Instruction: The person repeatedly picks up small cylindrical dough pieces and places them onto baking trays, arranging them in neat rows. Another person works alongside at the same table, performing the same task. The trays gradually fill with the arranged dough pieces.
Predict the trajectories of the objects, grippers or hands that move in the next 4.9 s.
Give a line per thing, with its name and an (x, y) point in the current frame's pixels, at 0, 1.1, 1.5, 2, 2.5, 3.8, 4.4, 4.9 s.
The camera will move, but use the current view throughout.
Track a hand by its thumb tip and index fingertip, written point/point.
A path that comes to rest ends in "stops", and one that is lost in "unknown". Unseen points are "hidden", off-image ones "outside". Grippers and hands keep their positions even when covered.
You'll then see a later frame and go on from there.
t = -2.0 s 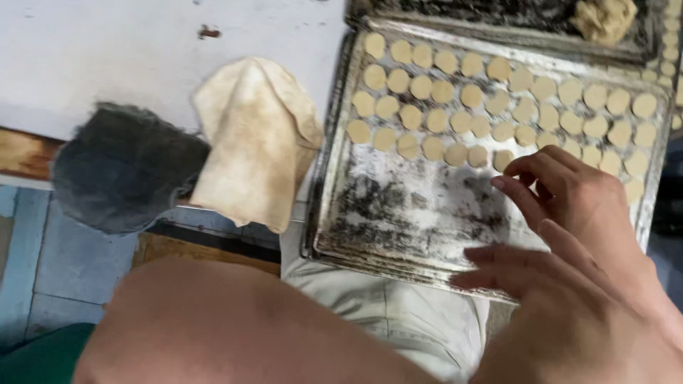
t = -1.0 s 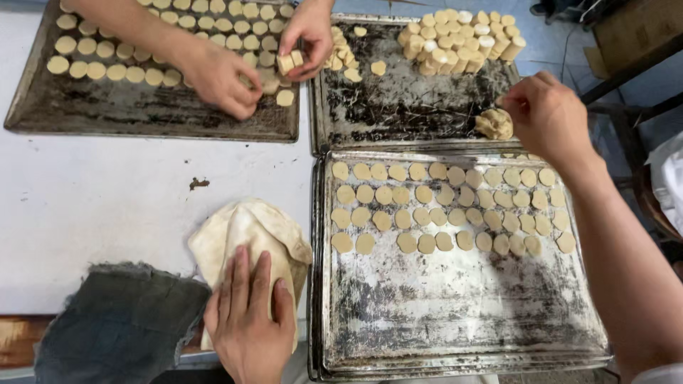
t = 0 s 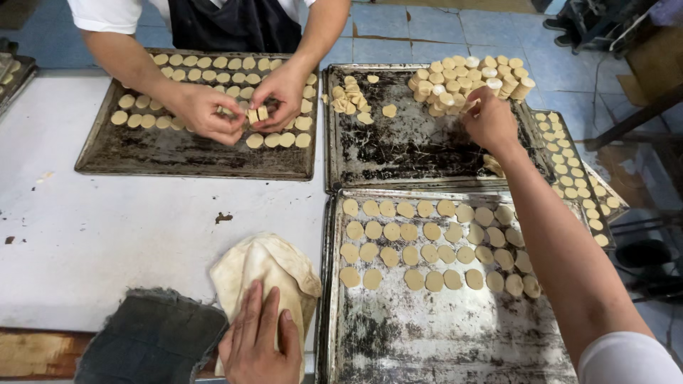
stack of sliced dough rounds: hidden (477, 118) (403, 276) (376, 335) (339, 337) (370, 344) (373, 344) (394, 344)
left hand: (282, 314)/(272, 291) (282, 319)/(271, 294) (379, 346)/(356, 299) (387, 348)/(381, 321) (350, 350)/(343, 321) (381, 356)/(374, 327) (383, 357)/(379, 327) (404, 359)/(400, 329)
right hand: (468, 118)/(474, 100) (470, 135)/(483, 110) (405, 295)/(395, 276) (397, 345)/(392, 335) (371, 314)/(371, 306) (397, 327)/(395, 319) (397, 339)/(397, 337) (416, 357)/(412, 342)

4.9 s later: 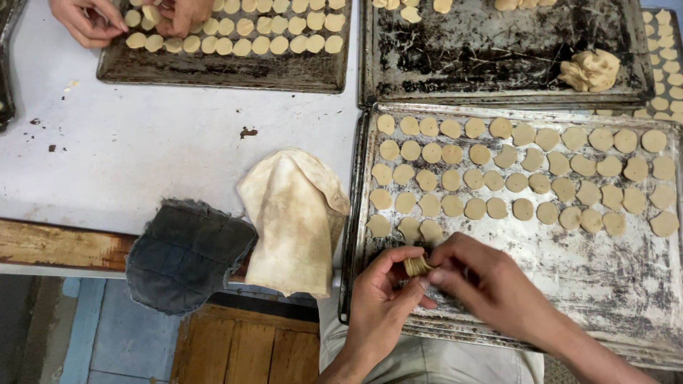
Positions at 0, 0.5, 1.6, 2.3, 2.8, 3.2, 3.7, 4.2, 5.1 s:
stack of sliced dough rounds: (415, 266) (438, 269) (493, 274) (530, 276) (566, 279) (579, 284) (609, 283) hidden hidden
left hand: (424, 280)/(423, 252) (449, 283)/(451, 255) (500, 286)/(504, 256) (526, 286)/(523, 284) (563, 290)/(564, 290) (573, 290)/(579, 292) (601, 292)/(606, 297) (628, 300)/(636, 296) (519, 314)/(528, 309)
right hand: (437, 279)/(435, 265) (484, 251)/(487, 245) (523, 263)/(530, 256) (577, 267)/(569, 262) (627, 254)/(627, 248) (654, 251)/(659, 251) (644, 301)/(642, 294) (641, 302)/(637, 293) (631, 162)/(660, 137)

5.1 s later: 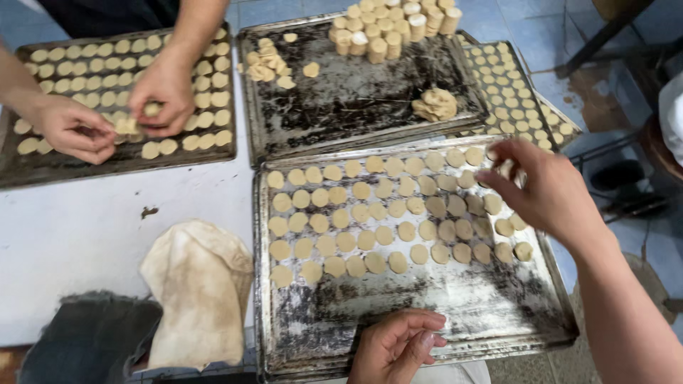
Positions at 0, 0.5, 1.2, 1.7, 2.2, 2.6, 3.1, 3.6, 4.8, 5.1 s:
stack of sliced dough rounds: (393, 46) (397, 41) (317, 322) (277, 344) (277, 343) (289, 341) (321, 335) (344, 331) (395, 324) (410, 322)
flat dough round: hidden hidden hidden (305, 298) (284, 304) stops
left hand: (425, 332)/(436, 326) (352, 346)/(359, 334) (316, 341)/(315, 306) (280, 354)/(280, 324) (282, 350)/(280, 324) (297, 349)/(295, 324) (327, 343)/(329, 316) (348, 340)/(349, 313) (402, 334)/(405, 308) (416, 333)/(420, 306)
right hand: (480, 180)/(497, 156) (393, 63)/(392, 35) (331, 331)/(320, 306) (317, 300)/(320, 292) (295, 337)/(302, 329) (315, 311)/(326, 303) (341, 335)/(345, 326) (363, 318)/(365, 305) (421, 316)/(423, 310) (427, 330)/(430, 325)

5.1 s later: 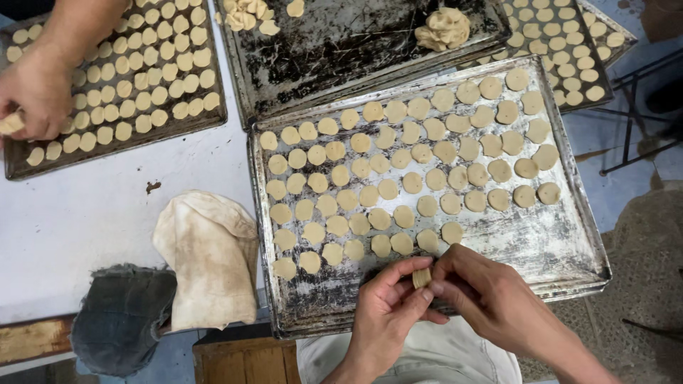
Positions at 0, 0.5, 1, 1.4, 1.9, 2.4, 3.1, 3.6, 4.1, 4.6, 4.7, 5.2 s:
stack of sliced dough rounds: (422, 278) (457, 274) (481, 272) (497, 273) (512, 276) (524, 273) (516, 263) (537, 272) (513, 255) hidden hidden hidden
left hand: (428, 290)/(432, 261) (462, 285)/(463, 257) (484, 283)/(487, 255) (496, 283)/(492, 278) (513, 287)/(509, 286) (525, 285)/(521, 283) (515, 271)/(511, 269) (534, 278)/(535, 281) (507, 275)/(507, 265) (512, 285)/(524, 258) (502, 292)/(511, 265) (419, 303)/(416, 285)
right hand: (439, 287)/(443, 281) (481, 274)/(482, 267) (500, 267)/(501, 260) (517, 278)/(518, 277) (583, 235)/(582, 229) (548, 253)/(558, 237) (568, 237)/(578, 239) (587, 251)/(597, 253) (566, 255)/(573, 251) (577, 253)/(578, 240) (560, 245)/(563, 234) (547, 272)/(548, 258)

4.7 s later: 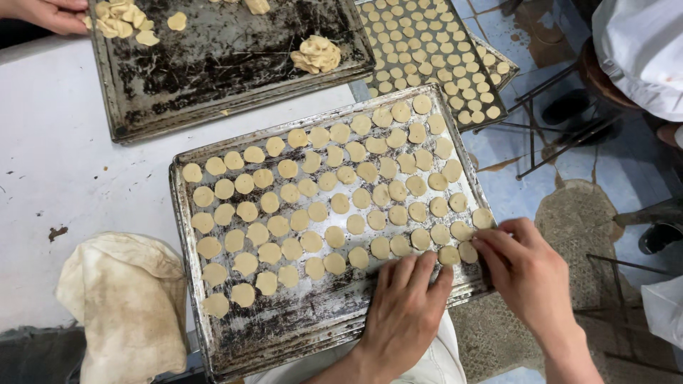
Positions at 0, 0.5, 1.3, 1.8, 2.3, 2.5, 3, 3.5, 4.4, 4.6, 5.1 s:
stack of sliced dough rounds: (257, 4) (257, 4) (257, 4) (233, 18) (239, 358) (238, 370) outside outside (229, 383) (235, 383) outside
left hand: (440, 294)/(445, 268) (367, 318)/(362, 300) (306, 326)/(304, 314) (261, 343)/(264, 332) (245, 366)/(242, 330) (247, 377)/(239, 345) outside/(218, 376) outside/(213, 366) outside/(227, 361) outside/(235, 362) outside/(233, 368)
right hand: (482, 244)/(483, 233) (475, 270)/(474, 257) (311, 82)/(311, 49) (231, 34)/(228, 3) (253, 367)/(243, 341) (261, 365)/(262, 356) (244, 381)/(244, 380) (243, 353)/(240, 339) (241, 379)/(237, 361) (259, 368)/(259, 358) (276, 351)/(275, 339)

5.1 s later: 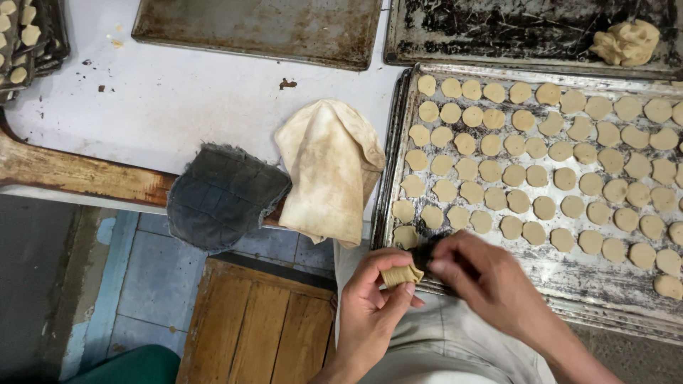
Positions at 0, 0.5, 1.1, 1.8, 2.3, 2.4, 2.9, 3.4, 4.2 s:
stack of sliced dough rounds: (399, 275) (422, 278) (455, 277) (465, 286) (488, 286) (494, 290) (533, 296) (546, 290) (604, 297)
left hand: (410, 284)/(409, 259) (432, 288)/(434, 263) (461, 290)/(460, 261) (467, 293)/(465, 292) (485, 293)/(488, 292) (485, 293)/(488, 293) (527, 312)/(532, 280) (533, 304)/(539, 276) (581, 311)/(588, 284)
right hand: (438, 267)/(438, 257) (451, 272)/(454, 264) (475, 287)/(474, 280) (491, 268)/(503, 264) (507, 291)/(506, 282) (519, 272)/(524, 264) (546, 279)/(561, 274) (564, 298)/(563, 293) (616, 310)/(613, 306)

